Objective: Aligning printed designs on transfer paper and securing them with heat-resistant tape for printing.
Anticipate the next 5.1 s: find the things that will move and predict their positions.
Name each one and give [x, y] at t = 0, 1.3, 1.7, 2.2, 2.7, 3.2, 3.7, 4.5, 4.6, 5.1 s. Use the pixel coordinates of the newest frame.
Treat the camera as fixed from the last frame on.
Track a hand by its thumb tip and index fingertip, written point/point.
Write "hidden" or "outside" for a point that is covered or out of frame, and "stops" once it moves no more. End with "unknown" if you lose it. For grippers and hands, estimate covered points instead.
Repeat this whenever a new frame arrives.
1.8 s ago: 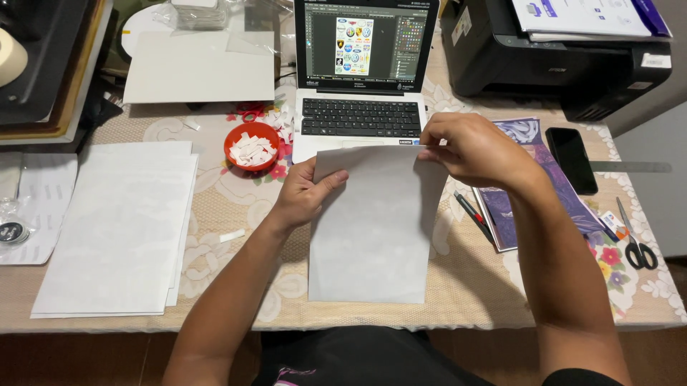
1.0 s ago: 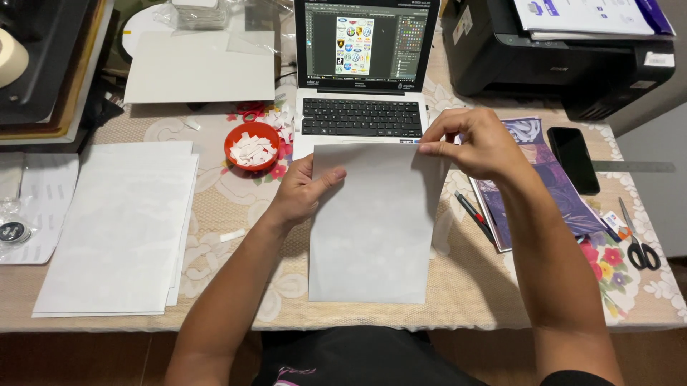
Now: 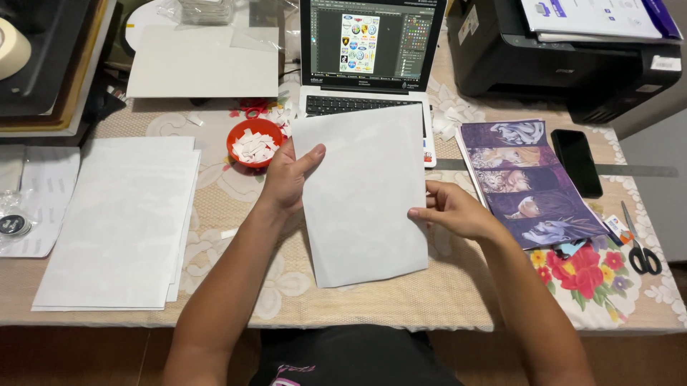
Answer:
white transfer paper sheet: [363, 196] [379, 209] stops
small white tape strip: hidden hidden hidden hidden hidden hidden [262, 130] [371, 175] stops
left hand: [324, 145]/[321, 134] [318, 173]/[312, 168] [313, 170]/[302, 166] [254, 149]/[255, 139] [260, 145]/[260, 140] [260, 141]/[259, 135] [265, 134]/[263, 121] [375, 176]/[380, 163] [374, 176]/[380, 163] [380, 176]/[386, 168]
right hand: [407, 214]/[403, 201] [396, 177]/[410, 155] [405, 173]/[429, 154] [413, 178]/[427, 171] [413, 181]/[424, 180] [413, 181]/[423, 182] [407, 178]/[417, 180] [390, 164]/[382, 160] [394, 167]/[384, 165] [392, 172]/[386, 170]

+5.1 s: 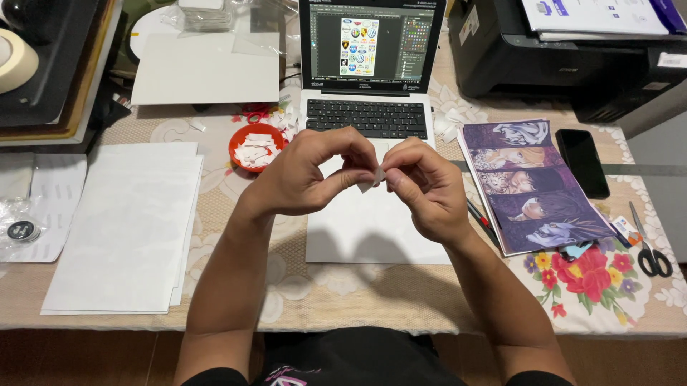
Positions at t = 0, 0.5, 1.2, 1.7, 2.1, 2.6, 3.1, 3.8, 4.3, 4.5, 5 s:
white transfer paper sheet: [381, 213] [381, 213] [381, 213] [381, 213] [382, 210] [388, 201] stops
small white tape strip: [374, 178] [386, 166] [422, 175] [425, 179] [428, 176] [400, 132] [364, 133] [362, 137] [361, 141] [356, 143] hidden
left hand: [377, 177]/[384, 169] [384, 174]/[389, 166] [280, 117]/[287, 114] [307, 146]/[305, 145] [328, 184]/[303, 167] [343, 171]/[340, 150] [338, 163]/[337, 155] [339, 162]/[338, 156] [340, 171]/[336, 163] [339, 167]/[335, 160] [335, 168]/[337, 140]
right hand: [390, 173]/[384, 171] [390, 165]/[390, 170] [435, 171]/[436, 176] [439, 175]/[438, 178] [442, 172]/[439, 173] [412, 124]/[412, 123] [369, 125]/[370, 130] [365, 129]/[362, 133] [364, 156]/[357, 126] [359, 159]/[354, 124] [355, 155]/[347, 139]

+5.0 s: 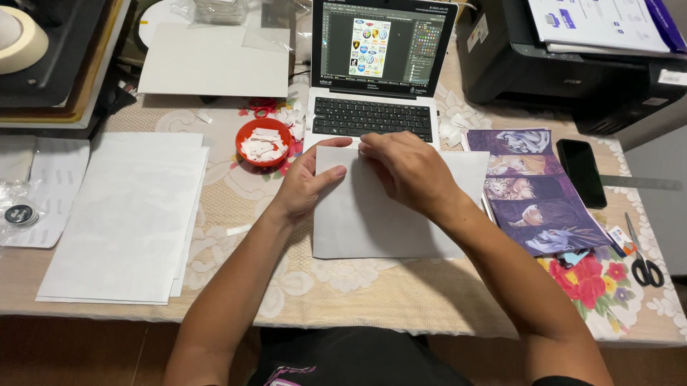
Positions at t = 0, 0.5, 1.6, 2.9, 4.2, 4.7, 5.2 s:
white transfer paper sheet: [395, 203] [393, 206] [396, 205] [396, 205] [388, 202] [376, 211] [379, 209]
left hand: [346, 168]/[347, 141] [344, 168]/[345, 142] [348, 169]/[350, 144] [348, 168]/[350, 145] [339, 168]/[338, 146] [318, 172]/[308, 155] [323, 167]/[304, 148]
right hand: [367, 156]/[360, 140] [368, 174]/[352, 156] [359, 159]/[354, 141] [363, 160]/[359, 131] [439, 162]/[437, 136] [424, 166]/[422, 149] [428, 164]/[434, 143]

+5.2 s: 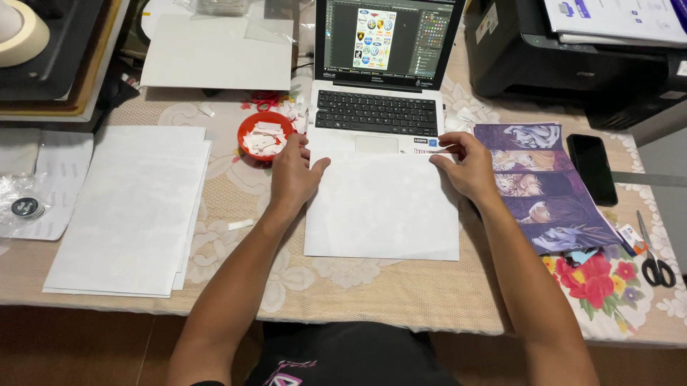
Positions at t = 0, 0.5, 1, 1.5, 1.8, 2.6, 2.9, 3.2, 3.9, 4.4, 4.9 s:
small white tape strip: hidden hidden hidden [276, 133] [337, 141] [371, 169] [370, 177] [374, 178] [394, 172] [432, 176] [452, 164]
small white tape strip: hidden hidden hidden hidden hidden [310, 158] [292, 166] [271, 177] stops
left hand: [325, 162]/[306, 143] [264, 127]/[263, 122] [269, 135]/[267, 123] [277, 134]/[274, 127] [336, 152]/[334, 143] [302, 165]/[304, 154] [286, 167]/[282, 158] [365, 191]/[372, 185] [346, 178]/[350, 174] [281, 112]/[287, 95] [335, 181]/[307, 155]
right hand: [432, 159]/[439, 138] [432, 167]/[442, 148] [430, 170]/[440, 153] [433, 164]/[440, 152] [369, 178]/[375, 158] [383, 161]/[386, 150] [381, 169]/[381, 160] [383, 169]/[382, 164] [404, 172]/[400, 166] [433, 179]/[444, 171] [462, 162]/[460, 160]

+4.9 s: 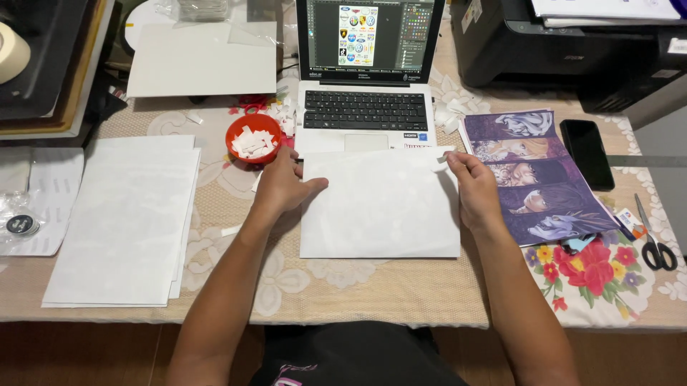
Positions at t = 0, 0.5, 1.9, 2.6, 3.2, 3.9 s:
small white tape strip: [442, 159] [461, 145] [396, 150] [397, 149] [404, 150] hidden
left hand: [324, 183]/[295, 158] [334, 173]/[328, 164] [329, 178]/[326, 171] [331, 152]/[311, 104] [392, 165]/[396, 148] [379, 155]/[383, 154]
right hand: [452, 155]/[451, 153] [457, 147]/[473, 137] [396, 169]/[397, 147] [399, 165]/[414, 147] [415, 166]/[426, 149] [467, 172]/[495, 142]

